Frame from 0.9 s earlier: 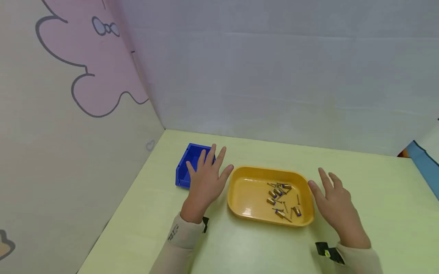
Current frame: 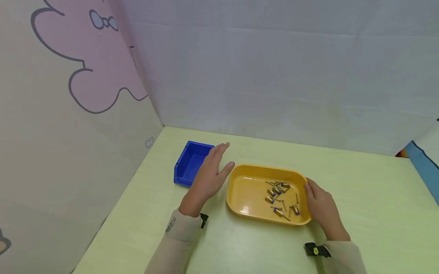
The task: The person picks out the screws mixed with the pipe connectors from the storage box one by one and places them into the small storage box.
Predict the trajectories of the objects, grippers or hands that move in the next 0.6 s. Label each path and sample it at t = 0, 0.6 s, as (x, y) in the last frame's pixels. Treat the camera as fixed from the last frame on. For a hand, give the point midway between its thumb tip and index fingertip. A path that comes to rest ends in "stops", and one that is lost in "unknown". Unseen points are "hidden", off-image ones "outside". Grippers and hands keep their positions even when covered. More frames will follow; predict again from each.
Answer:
left hand: (230, 153) (259, 155)

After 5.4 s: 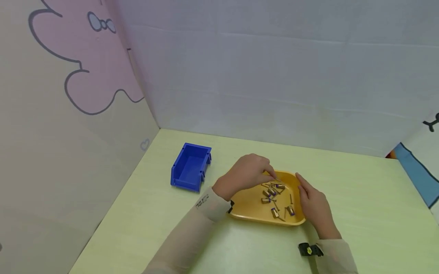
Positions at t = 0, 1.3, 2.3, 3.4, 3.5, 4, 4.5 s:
thin metal screw: (272, 177) (195, 154) (191, 159) (192, 169) stops
left hand: (273, 181) (192, 156) (186, 161) (192, 157) (195, 156) (216, 157) (263, 172)

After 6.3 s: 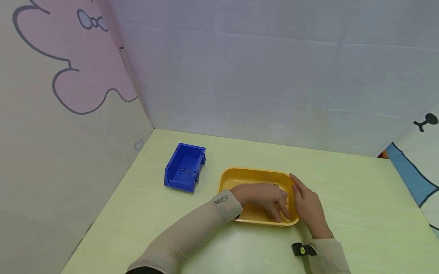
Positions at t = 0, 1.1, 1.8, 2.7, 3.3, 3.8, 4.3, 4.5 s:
thin metal screw: hidden hidden (281, 216) (277, 188) (270, 172) (250, 155) (226, 148) (214, 146)
left hand: (282, 221) (277, 224) (278, 217) (278, 193) (271, 176) (251, 156) (228, 148) (217, 145)

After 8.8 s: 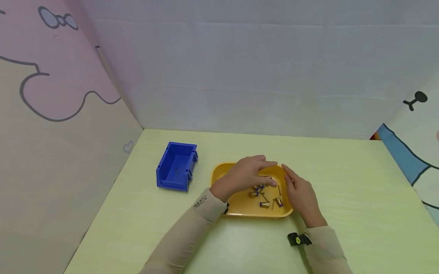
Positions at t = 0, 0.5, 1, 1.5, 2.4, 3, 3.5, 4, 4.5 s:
thin metal screw: (265, 198) (265, 198) (265, 198) (265, 198) (269, 193) (270, 194) (272, 192) (272, 191) (272, 179)
left hand: (276, 175) (264, 195) (261, 198) (261, 194) (262, 188) (265, 189) (272, 188) (272, 188) (272, 180)

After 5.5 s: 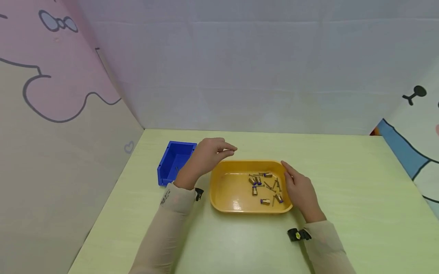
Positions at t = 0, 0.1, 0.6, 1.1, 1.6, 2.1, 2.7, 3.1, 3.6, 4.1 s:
thin metal screw: (234, 150) (226, 149) (191, 149) (177, 152) hidden hidden hidden hidden hidden hidden
left hand: (234, 152) (227, 150) (193, 149) (178, 153) (175, 157) (186, 154) (224, 154) (248, 157) (268, 165) (267, 178)

